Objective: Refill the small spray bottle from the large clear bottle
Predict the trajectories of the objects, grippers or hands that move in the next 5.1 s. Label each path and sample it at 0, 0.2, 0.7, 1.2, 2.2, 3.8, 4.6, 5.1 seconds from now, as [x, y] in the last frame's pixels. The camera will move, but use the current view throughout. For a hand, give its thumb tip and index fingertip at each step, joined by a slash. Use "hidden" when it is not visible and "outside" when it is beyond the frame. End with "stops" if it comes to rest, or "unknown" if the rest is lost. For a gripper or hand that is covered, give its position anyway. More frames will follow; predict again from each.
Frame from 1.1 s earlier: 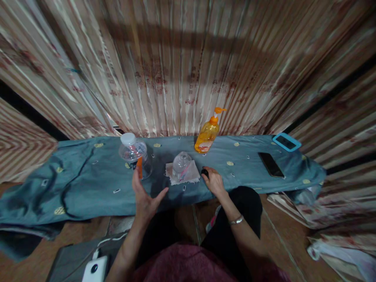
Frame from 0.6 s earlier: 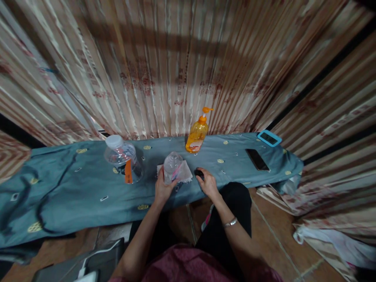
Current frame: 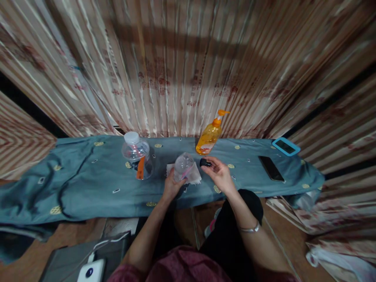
black bottle cap: [204, 162] [195, 153] [186, 156] stops
right hand: [201, 167]/[202, 159] [194, 159]/[190, 150] [190, 158]/[185, 158] [186, 162]/[180, 155] [185, 160]/[181, 154] stops

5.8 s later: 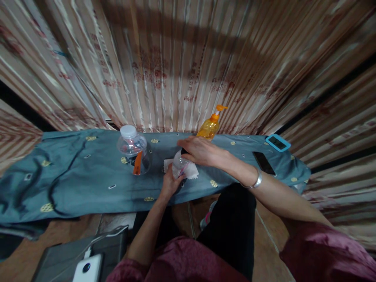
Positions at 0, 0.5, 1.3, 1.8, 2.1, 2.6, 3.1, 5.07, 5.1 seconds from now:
small clear bottle with pink label: [179, 163] [179, 164] [179, 163] [179, 163] [180, 163] [181, 162] [181, 164] [174, 158] [173, 158]
black bottle cap: [184, 151] [183, 151] [182, 152] [183, 151] [184, 151] [184, 152] [185, 152] [172, 144] [172, 144]
right hand: [181, 155]/[180, 149] [178, 156]/[183, 149] [180, 156]/[181, 151] [177, 155]/[182, 149] [181, 156]/[185, 150] [183, 144]/[188, 153] [188, 170]/[189, 159] [191, 165]/[191, 167] [192, 165]/[192, 166]

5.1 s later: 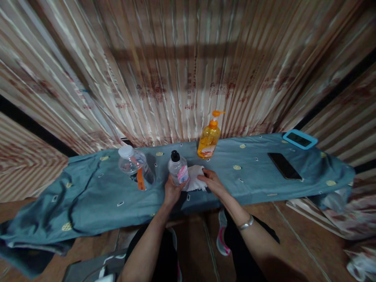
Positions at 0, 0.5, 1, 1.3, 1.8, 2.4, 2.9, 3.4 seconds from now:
small clear bottle with pink label: [178, 170] [183, 171] [184, 172] [185, 170] [183, 176] [189, 169] stops
black bottle cap: [175, 156] [184, 157] [185, 156] [187, 160] [183, 158] [189, 157] stops
white paper tissue: [194, 178] [196, 165] [185, 166] [189, 168] [185, 166] [194, 172] [195, 171] hidden
left hand: [186, 180]/[179, 174] [190, 182]/[182, 171] [191, 180]/[186, 171] [189, 182]/[185, 169] [190, 183]/[184, 171] [191, 186]/[188, 169] [188, 185]/[182, 167] [193, 181]/[185, 165]
right hand: [196, 177]/[197, 177] [198, 162]/[195, 166] [184, 163]/[184, 157] [190, 165]/[184, 164] [185, 166]/[181, 160] [187, 176]/[183, 170] [187, 174]/[184, 171] unknown

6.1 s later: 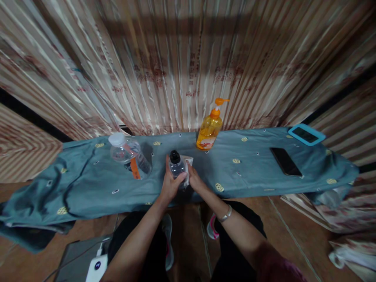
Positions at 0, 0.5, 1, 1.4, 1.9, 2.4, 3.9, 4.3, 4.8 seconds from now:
small clear bottle with pink label: [179, 168] [182, 169] [165, 159] [153, 157] [156, 157] [161, 157] [208, 147] stops
black bottle cap: [175, 157] [181, 157] [158, 147] [141, 145] [146, 145] [151, 144] [214, 132] [217, 130] [217, 131]
white paper tissue: hidden [193, 169] [195, 160] [185, 165] [178, 178] stops
left hand: [186, 172]/[174, 156] [193, 174]/[178, 158] [178, 161]/[167, 157] [167, 156]/[155, 153] [169, 156]/[157, 153] [174, 157]/[162, 154] [212, 158]/[201, 143] [215, 159]/[203, 143] [210, 162]/[201, 146]

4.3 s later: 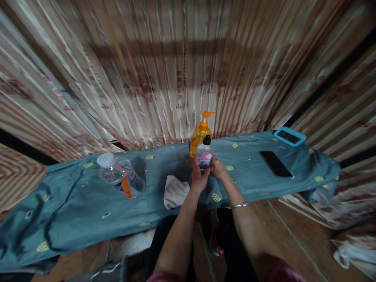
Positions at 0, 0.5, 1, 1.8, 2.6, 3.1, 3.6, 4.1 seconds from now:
white paper tissue: [175, 192] [175, 192] [172, 193] [164, 184] [164, 167] [169, 172] [173, 181] [177, 170]
large clear bottle with white cap: [120, 175] [120, 175] [120, 175] [125, 173] [148, 174] [153, 171] [159, 168] [163, 171]
left hand: [209, 168]/[196, 153] [204, 172]/[194, 157] [161, 186]/[152, 178] [139, 172]/[110, 166] [160, 179]/[138, 166] [165, 178]/[148, 168] [164, 175]/[146, 164] [171, 179]/[153, 165]
right hand: [205, 167]/[205, 159] [209, 175]/[211, 170] [171, 210]/[171, 183] [165, 184]/[161, 184] [159, 159]/[152, 163] [167, 159]/[159, 164] [169, 166]/[165, 170] [176, 153]/[165, 157]

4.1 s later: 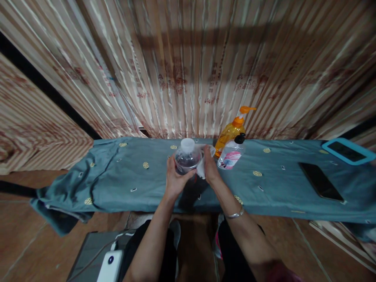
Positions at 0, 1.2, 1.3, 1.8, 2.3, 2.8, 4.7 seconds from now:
white paper tissue: [204, 162] [197, 156] [197, 158] [196, 169] [189, 165] [195, 163] [193, 160]
large clear bottle with white cap: [188, 160] [183, 163] [183, 163] [182, 161] [173, 161] [180, 161] [178, 160]
left hand: [195, 169]/[179, 153] [191, 170]/[176, 153] [191, 169]/[174, 153] [191, 167]/[173, 151] [183, 164]/[165, 152] [190, 168]/[172, 153] [186, 166]/[164, 148]
right hand: [205, 145]/[191, 147] [193, 148]/[185, 149] [193, 149]/[185, 151] [195, 153]/[187, 158] [186, 158]/[179, 162] [193, 152]/[184, 156] [193, 150]/[183, 155]

